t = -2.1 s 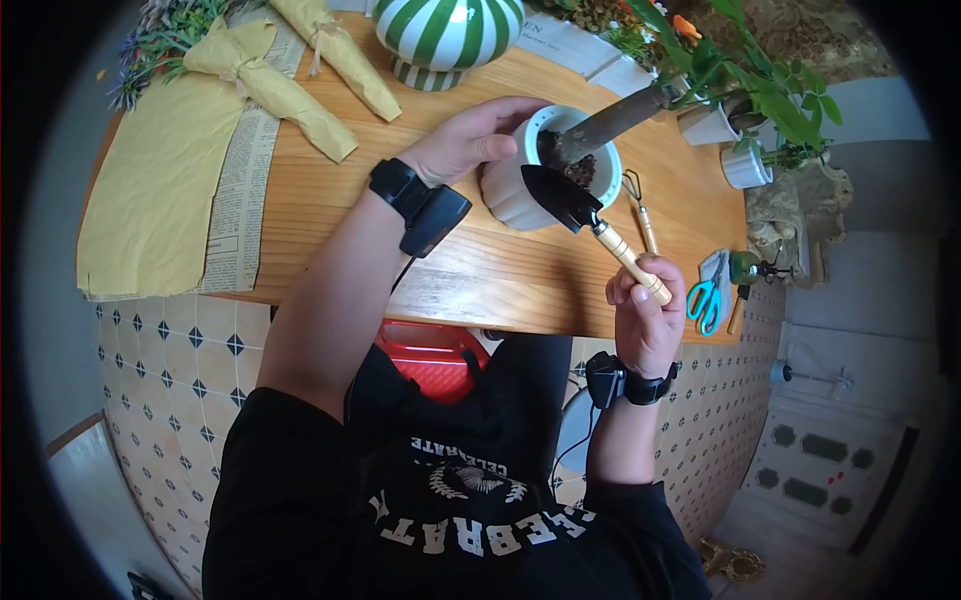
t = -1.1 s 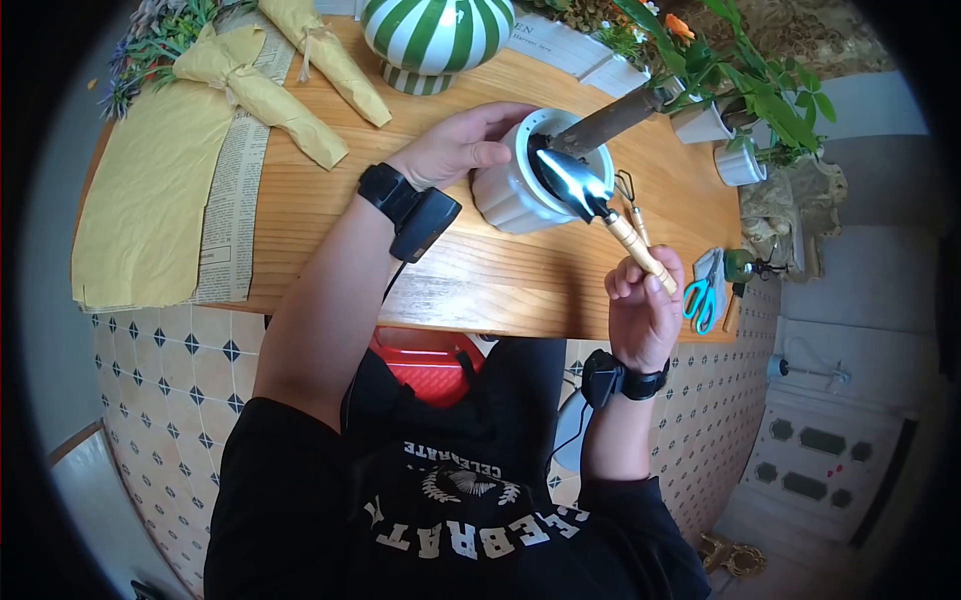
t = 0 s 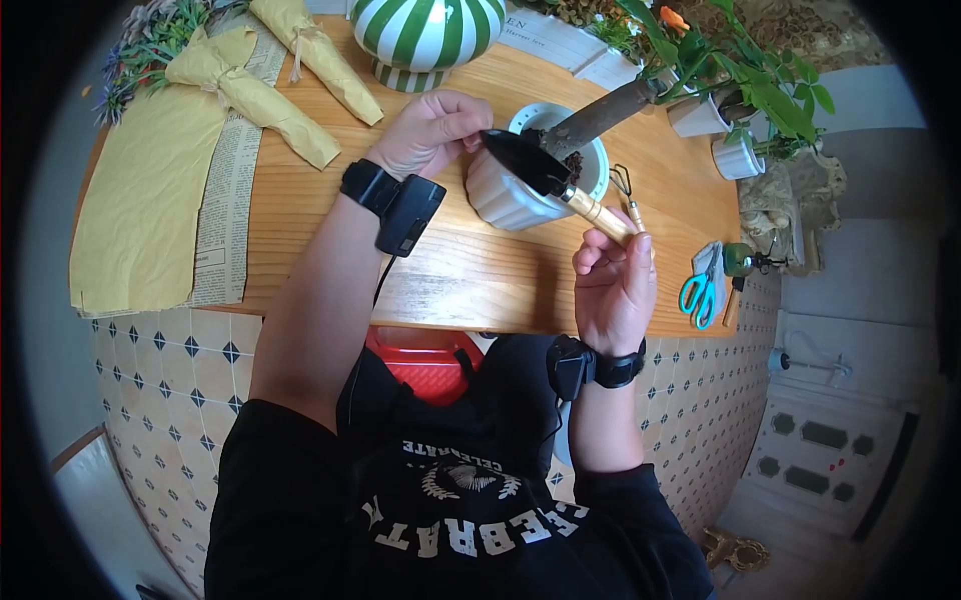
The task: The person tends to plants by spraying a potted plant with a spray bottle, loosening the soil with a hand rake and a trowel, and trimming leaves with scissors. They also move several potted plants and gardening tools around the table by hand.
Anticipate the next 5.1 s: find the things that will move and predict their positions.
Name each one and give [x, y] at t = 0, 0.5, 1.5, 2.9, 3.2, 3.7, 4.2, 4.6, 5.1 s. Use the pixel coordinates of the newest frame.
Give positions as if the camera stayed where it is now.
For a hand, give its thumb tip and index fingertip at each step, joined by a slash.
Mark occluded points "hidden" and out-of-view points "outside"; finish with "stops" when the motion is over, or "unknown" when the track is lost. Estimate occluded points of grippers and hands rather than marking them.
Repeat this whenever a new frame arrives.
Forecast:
wide black trowel with wooden handle: [565, 190] [555, 192] [619, 229] [631, 248] [609, 235] [622, 243] [582, 245] [603, 232] [597, 239]
left hand: [466, 122]/[480, 127] [470, 123]/[478, 131] [510, 160]/[533, 114] stops
right hand: [649, 239]/[613, 210] [642, 234]/[605, 210] [670, 290]/[674, 257] [696, 311]/[693, 268] [670, 309]/[670, 269] [678, 306]/[680, 271] [627, 303]/[633, 272] [641, 295]/[643, 260] [641, 300]/[641, 264]

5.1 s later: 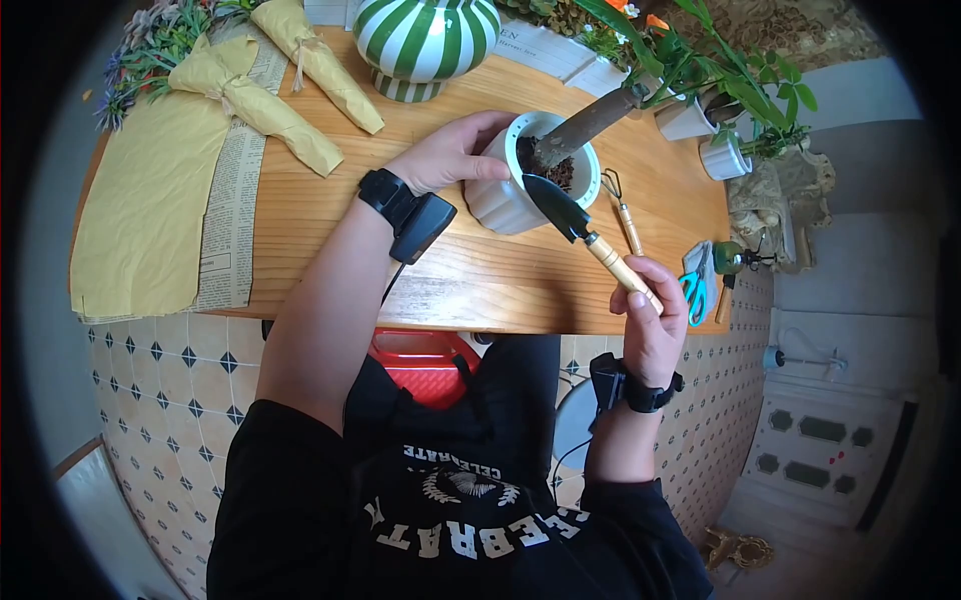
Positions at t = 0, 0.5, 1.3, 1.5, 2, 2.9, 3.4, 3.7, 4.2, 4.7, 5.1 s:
wide black trowel with wooden handle: [590, 238] [632, 214] [620, 213] [616, 214] [611, 218] [615, 215] [622, 219] [589, 231] [582, 231] [578, 236] [573, 230]
right hand: [634, 294]/[633, 261] [646, 278]/[656, 245] [628, 288]/[632, 253] [626, 289]/[630, 256] [632, 282]/[633, 243] [644, 281]/[643, 243] [647, 269]/[639, 243] [626, 267]/[611, 248] [605, 269]/[603, 249] [584, 280]/[599, 254] [582, 277]/[589, 254]

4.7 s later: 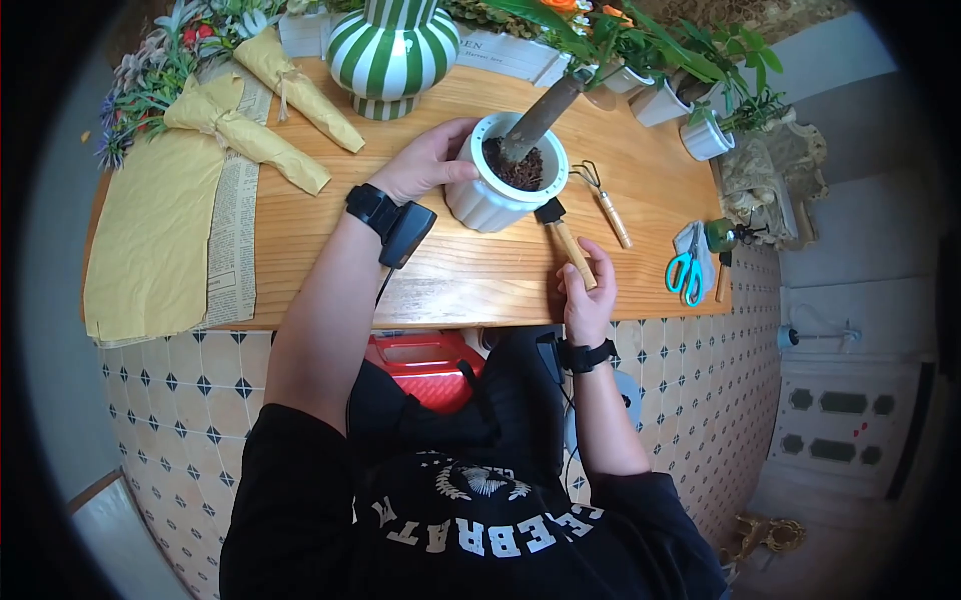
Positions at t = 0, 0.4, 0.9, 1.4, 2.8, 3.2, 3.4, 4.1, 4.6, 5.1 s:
wide black trowel with wooden handle: [557, 226] [549, 219] [543, 219] [544, 221] [548, 222] [549, 223] [547, 225] [623, 243] [654, 251] [656, 246]
left hand: [478, 169]/[494, 124] [481, 170]/[490, 122] [480, 172]/[488, 126] [510, 221]/[484, 150] [515, 213]/[485, 147] [517, 213]/[486, 146] [516, 214]/[487, 149] [508, 204]/[480, 158] stops
right hand: [568, 267]/[581, 242] [567, 265]/[571, 242] [568, 267]/[575, 241] [575, 269]/[581, 246] [571, 279]/[582, 256] [574, 283]/[584, 255] [572, 283]/[583, 254] [644, 295]/[655, 271] [667, 291]/[674, 280] [636, 259]/[643, 249]

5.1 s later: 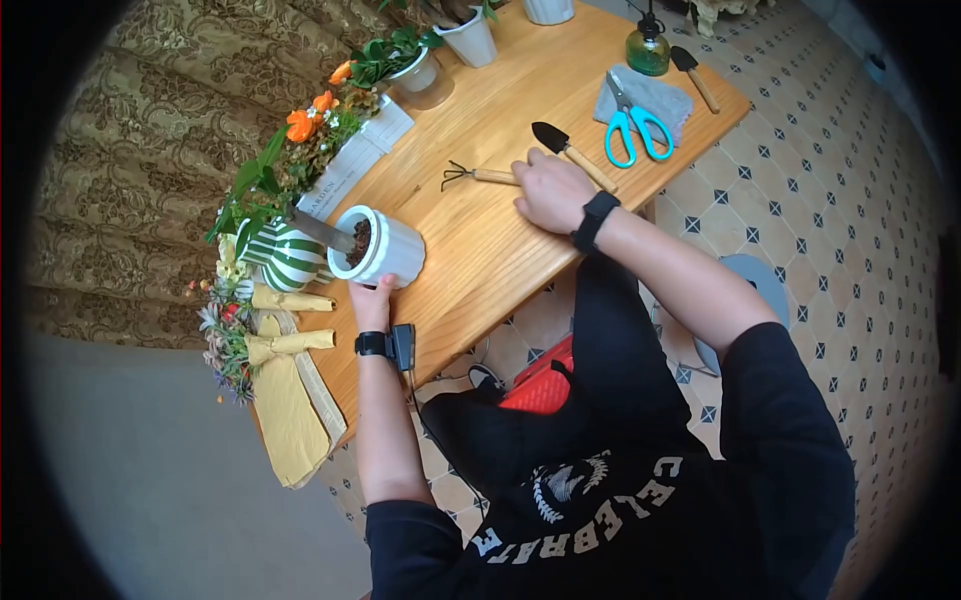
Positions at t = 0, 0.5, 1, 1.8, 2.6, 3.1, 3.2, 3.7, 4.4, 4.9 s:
small hand rake with wooden handle: [486, 175] [493, 165] [567, 125] [574, 133] stops
turquoise-handled scissors: [634, 123] [634, 123] [634, 123] [625, 121] [638, 103] [489, 82] [450, 90] [390, 133] [396, 144] [401, 128]
right hand: [526, 196]/[528, 179] [527, 173]/[531, 168] [589, 146]/[599, 145] [626, 142]/[636, 119] [642, 117]/[640, 87] [481, 116]/[469, 77] [437, 129]/[426, 85] [371, 161]/[369, 113] [391, 164]/[372, 129] [395, 149]/[379, 114]

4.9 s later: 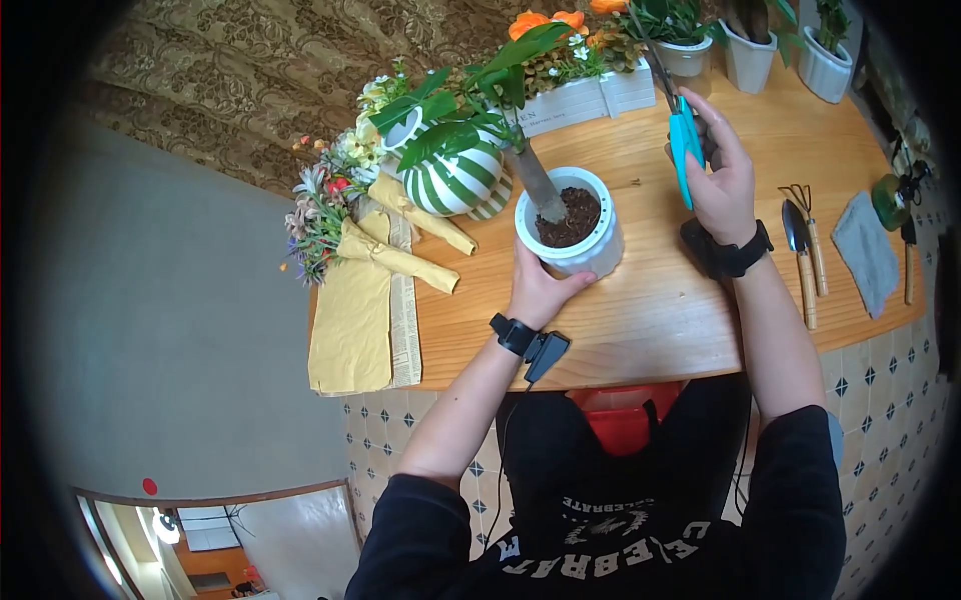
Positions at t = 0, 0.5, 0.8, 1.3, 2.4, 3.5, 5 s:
turquoise-handled scissors: [680, 120] [663, 139] [675, 133] [672, 147] [659, 149] stops
right hand: [682, 151]/[684, 96] [671, 164]/[663, 108] [664, 161]/[668, 110] [657, 166]/[667, 108] [648, 173]/[652, 124] stops

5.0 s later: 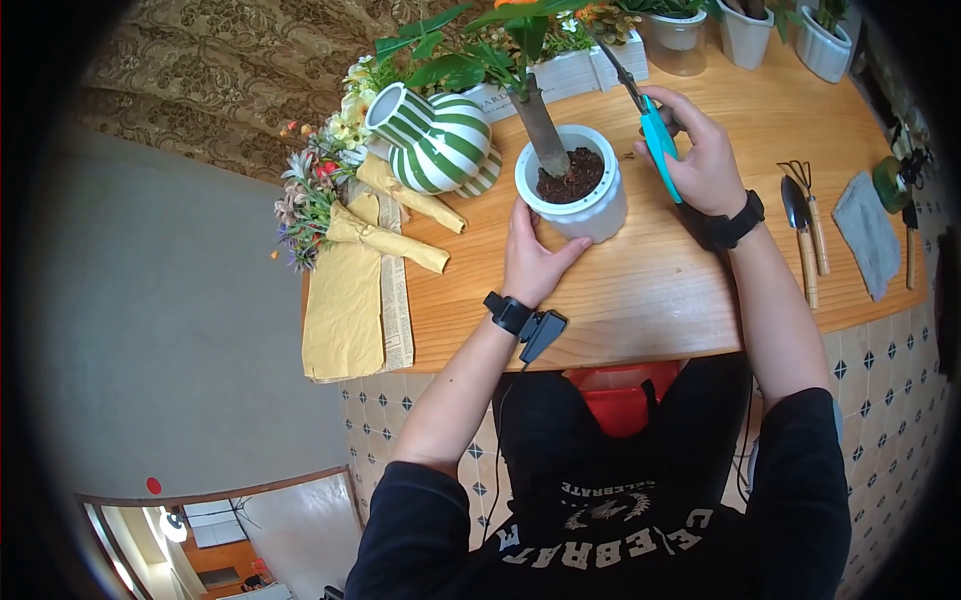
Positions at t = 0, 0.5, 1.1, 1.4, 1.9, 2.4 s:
right hand: [641, 143]/[642, 93] [643, 137]/[649, 83] [647, 132]/[654, 81] stops

